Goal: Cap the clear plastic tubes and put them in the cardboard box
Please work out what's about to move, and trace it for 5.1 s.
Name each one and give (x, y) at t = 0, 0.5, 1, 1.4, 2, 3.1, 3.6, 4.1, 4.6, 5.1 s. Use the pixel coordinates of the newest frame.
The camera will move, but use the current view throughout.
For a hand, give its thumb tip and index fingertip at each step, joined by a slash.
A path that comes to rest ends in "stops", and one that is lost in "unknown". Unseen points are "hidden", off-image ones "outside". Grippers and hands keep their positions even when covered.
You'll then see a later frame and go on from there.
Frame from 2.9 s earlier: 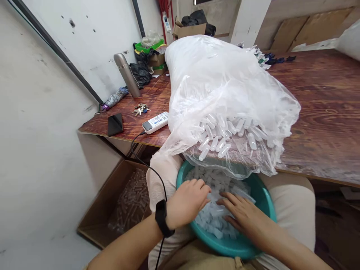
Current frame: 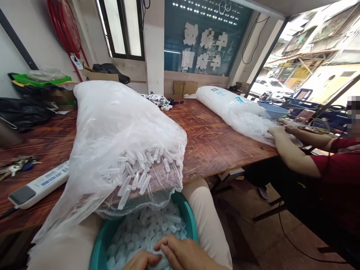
bunch of capped clear tubes: hidden (159, 263) outside outside hidden (143, 244) (149, 254) (157, 269) outside outside
right hand: (163, 252)/(155, 248) (166, 262)/(155, 251) unknown

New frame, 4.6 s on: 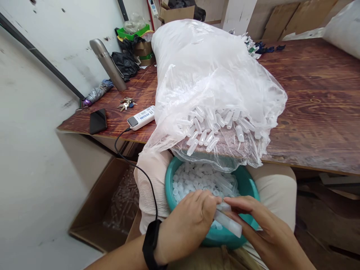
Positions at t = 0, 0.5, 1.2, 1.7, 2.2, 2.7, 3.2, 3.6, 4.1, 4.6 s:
bunch of capped clear tubes: (227, 222) (228, 222) (227, 221) (221, 215) (215, 202) (212, 200) (209, 198) (207, 207) (211, 212) (212, 201)
left hand: (211, 209)/(220, 206) (213, 209)/(222, 206) (210, 213)/(219, 209) (213, 217)/(222, 208) (224, 211)/(214, 198) (214, 223)/(209, 211) (224, 204)/(219, 205) (223, 217)/(218, 210) (224, 217)/(224, 211) (210, 203)/(211, 196)
right hand: (231, 213)/(222, 203) (229, 215)/(222, 204) (234, 215)/(222, 196) (240, 216)/(229, 196) (233, 200)/(228, 198) (227, 206)/(217, 205) (232, 203)/(224, 192) (235, 217)/(223, 205) (232, 218)/(225, 202) (218, 205)/(219, 210)

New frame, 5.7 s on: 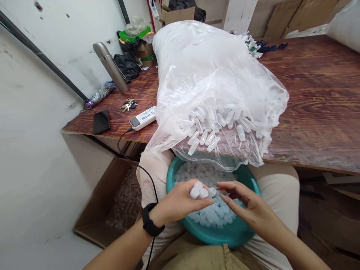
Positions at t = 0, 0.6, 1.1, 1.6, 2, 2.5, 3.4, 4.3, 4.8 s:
bunch of capped clear tubes: (198, 192) (208, 212) (212, 215) (215, 218) (221, 184) (221, 180) (190, 178) (191, 192) (188, 192)
clear plastic tube: hidden hidden hidden hidden hidden hidden (208, 185) (215, 195) (209, 196)
left hand: (215, 203)/(209, 195) (212, 210)/(213, 204) (217, 209)/(218, 206) (217, 213)/(220, 211) (218, 188)/(220, 182) (222, 184)/(217, 182) (210, 179)/(200, 170) (216, 194)/(201, 185) (210, 197)/(199, 187)
right hand: (223, 195)/(217, 186) (231, 216)/(217, 202) (231, 216)/(225, 205) (232, 221)/(229, 218) (222, 215)/(217, 207) (220, 211)/(212, 205) (226, 199)/(220, 188) (230, 200)/(225, 209) (222, 199)/(222, 225)

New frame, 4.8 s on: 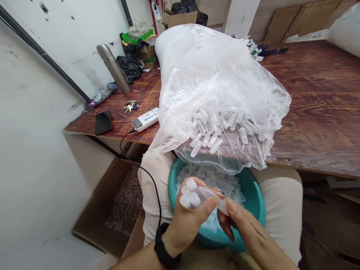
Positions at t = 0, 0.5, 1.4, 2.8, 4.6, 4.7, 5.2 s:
bunch of capped clear tubes: (191, 195) (119, 191) hidden hidden hidden hidden hidden
bunch of capped clear tubes: hidden hidden (224, 184) (226, 211) hidden (203, 176) (202, 195)
left hand: (214, 200)/(202, 190) (126, 180)/(112, 179) (227, 189)/(227, 183) (227, 224)/(226, 203) unknown
right hand: (226, 202)/(225, 229) (214, 210)/(210, 208) (235, 200)/(225, 194) (233, 214)/(222, 192) (221, 218)/(209, 212) (224, 219)/(211, 214) (221, 198)/(215, 193)

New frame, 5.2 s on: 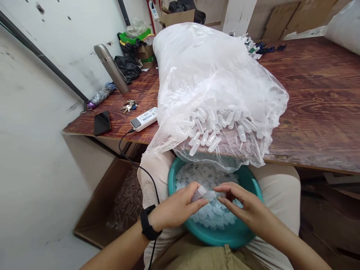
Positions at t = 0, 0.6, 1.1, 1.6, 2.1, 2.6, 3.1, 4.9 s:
bunch of capped clear tubes: (201, 194) (209, 205) (213, 203) (210, 197) (206, 192) (206, 204) (208, 206) (210, 167)
left hand: (208, 201)/(200, 200) (215, 211)/(214, 203) (215, 208)/(211, 202) unknown
right hand: (220, 196)/(214, 191) (227, 205)/(219, 191) (219, 207)/(224, 222) (219, 202)/(208, 201) (231, 197)/(223, 185) (230, 204)/(221, 190) (230, 210)/(217, 197) (215, 206)/(208, 204)

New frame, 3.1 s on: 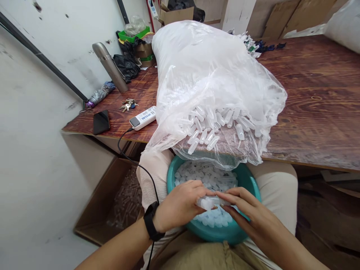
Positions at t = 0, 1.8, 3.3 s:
bunch of capped clear tubes: (206, 203) (209, 165) (212, 202)
left hand: (213, 207)/(215, 196) (213, 171)/(212, 168) (222, 203)/(222, 203)
right hand: (227, 207)/(215, 194) (214, 204)/(206, 202) (235, 212)/(236, 201)

